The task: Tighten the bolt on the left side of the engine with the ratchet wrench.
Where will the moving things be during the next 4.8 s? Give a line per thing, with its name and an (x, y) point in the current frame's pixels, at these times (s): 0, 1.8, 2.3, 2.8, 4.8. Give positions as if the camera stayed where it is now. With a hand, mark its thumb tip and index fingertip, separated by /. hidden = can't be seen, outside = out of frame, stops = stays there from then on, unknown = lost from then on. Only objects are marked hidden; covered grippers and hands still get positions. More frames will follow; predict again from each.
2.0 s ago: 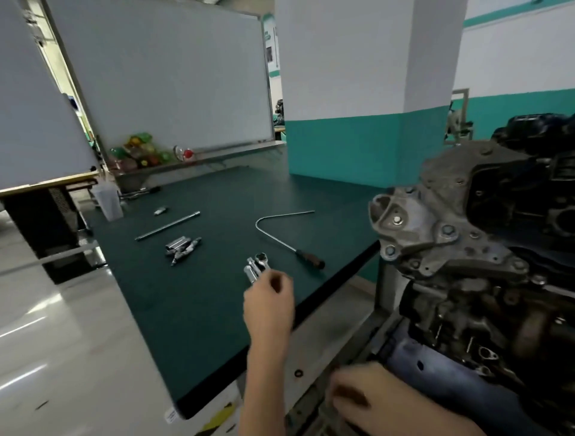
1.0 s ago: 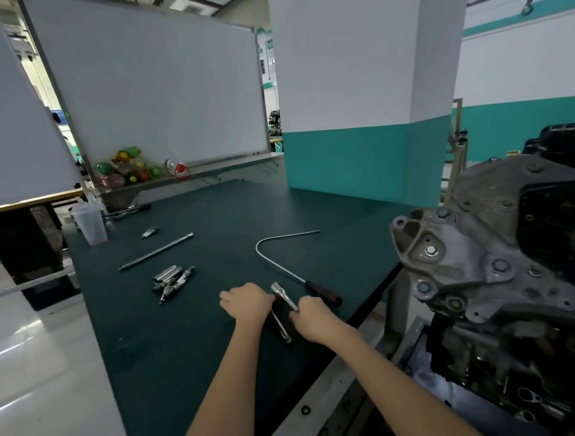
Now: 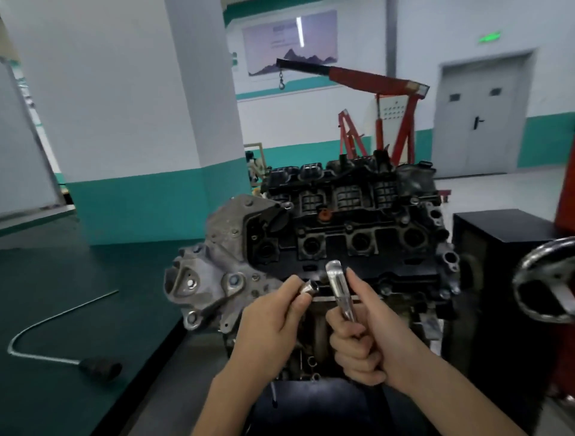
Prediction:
chrome ratchet wrench with black handle: (357, 337) (388, 391) hidden hidden hidden
chrome extension bar: (304, 290) (274, 316) hidden hidden hidden
left hand: (310, 294)/(299, 311) (317, 289)/(309, 301) unknown
right hand: (343, 266)/(356, 330) (369, 390)/(376, 415) unknown

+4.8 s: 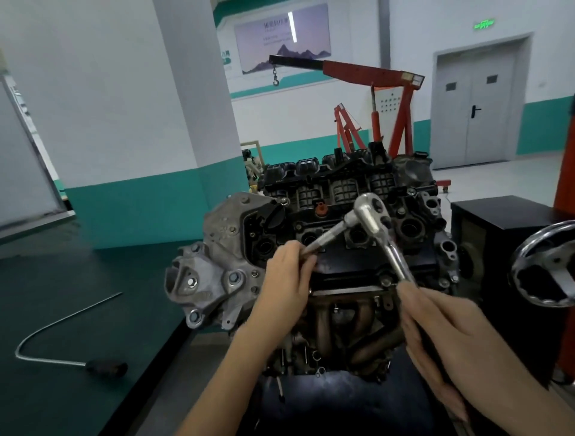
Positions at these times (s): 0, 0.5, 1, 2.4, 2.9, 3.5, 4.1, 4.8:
chrome ratchet wrench with black handle: hidden (309, 244) (296, 238) (299, 229) (262, 276) (283, 275) (298, 232) (305, 224)

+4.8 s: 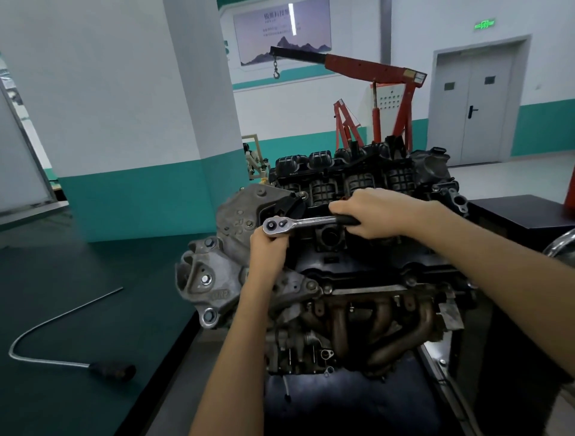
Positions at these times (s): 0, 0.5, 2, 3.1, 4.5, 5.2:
chrome ratchet wrench with black handle: (331, 219) (291, 281) (282, 289) (327, 246) (280, 291) (286, 289)
left hand: (282, 233)/(286, 240) (284, 221)/(282, 241) (284, 225)/(281, 245) (288, 231)/(289, 243) (285, 226)/(276, 245) (284, 225)/(279, 243)
right hand: (344, 224)/(340, 217) (289, 307)/(292, 295) (277, 314)/(279, 296) (343, 262)/(335, 251) (271, 313)/(270, 311) (277, 313)/(278, 306)

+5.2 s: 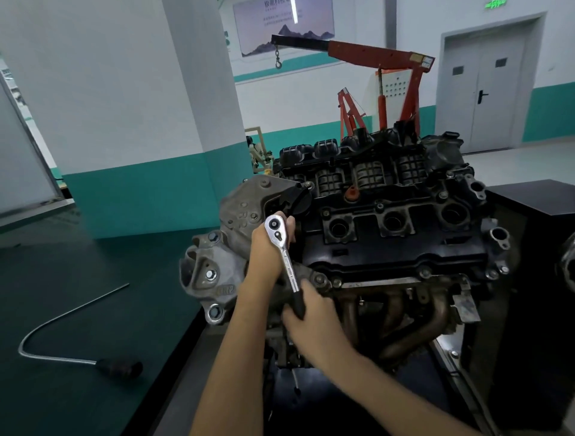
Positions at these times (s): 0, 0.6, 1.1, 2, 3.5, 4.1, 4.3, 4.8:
chrome ratchet wrench with black handle: (294, 284) (333, 243) (332, 243) (339, 216) (338, 217) (320, 271) (339, 219) (302, 282)
right hand: (284, 309)/(285, 302) (342, 252)/(340, 249) (343, 257)/(342, 256) (351, 220)/(347, 219) (355, 224)/(347, 223) (324, 298)/(318, 289) (354, 225)/(343, 221) (299, 308)/(292, 294)

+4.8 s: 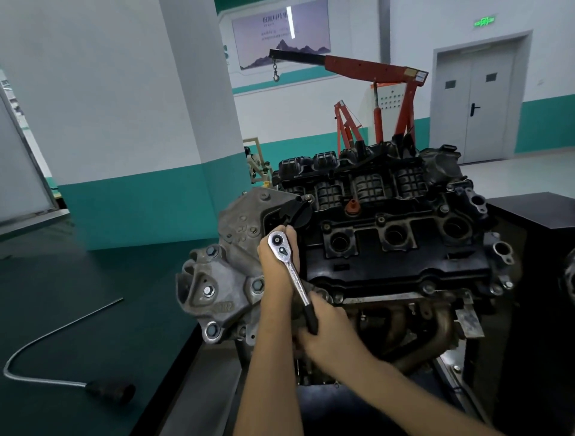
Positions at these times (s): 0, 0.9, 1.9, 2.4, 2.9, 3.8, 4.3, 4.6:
chrome ratchet wrench with black handle: (304, 298) (334, 269) (338, 240) (327, 280) (304, 298) (303, 298) (334, 266) (307, 296)
left hand: (289, 227)/(286, 245) (296, 237)/(286, 246) (292, 233)/(289, 245) (297, 235)/(284, 245) (293, 230)/(284, 244) stops
right hand: (300, 326)/(293, 311) (345, 289)/(339, 285) (353, 247)/(347, 241) (334, 309)/(332, 300) (299, 327)/(299, 311) (298, 329)/(295, 321) (332, 275)/(344, 272) (304, 322)/(294, 312)

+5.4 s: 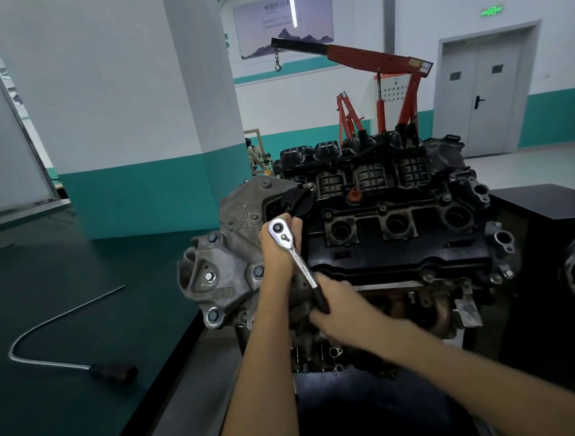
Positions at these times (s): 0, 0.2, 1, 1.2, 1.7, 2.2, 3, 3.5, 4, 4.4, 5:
chrome ratchet wrench with black handle: (312, 281) (345, 234) (345, 225) (335, 256) (336, 254) (303, 287) (316, 278) (342, 220) (316, 277) (340, 240) (346, 233)
left hand: (295, 222)/(285, 231) (299, 220)/(294, 232) (300, 217)/(299, 230) (294, 223)/(291, 230) (303, 213)/(289, 233) (292, 208)/(286, 230) (290, 210)/(290, 228) (299, 220)/(295, 231) (296, 220)/(290, 230) (295, 221)/(290, 229) (304, 220)/(299, 235)
right hand: (309, 308)/(300, 289) (353, 242)/(345, 227) (359, 231)/(348, 215) (340, 270)/(340, 257) (342, 270)/(334, 252) (295, 313)/(294, 298) (312, 303)/(310, 290) (355, 224)/(341, 211) (318, 300)/(311, 286) (352, 251)/(345, 244) (361, 242)/(348, 233)

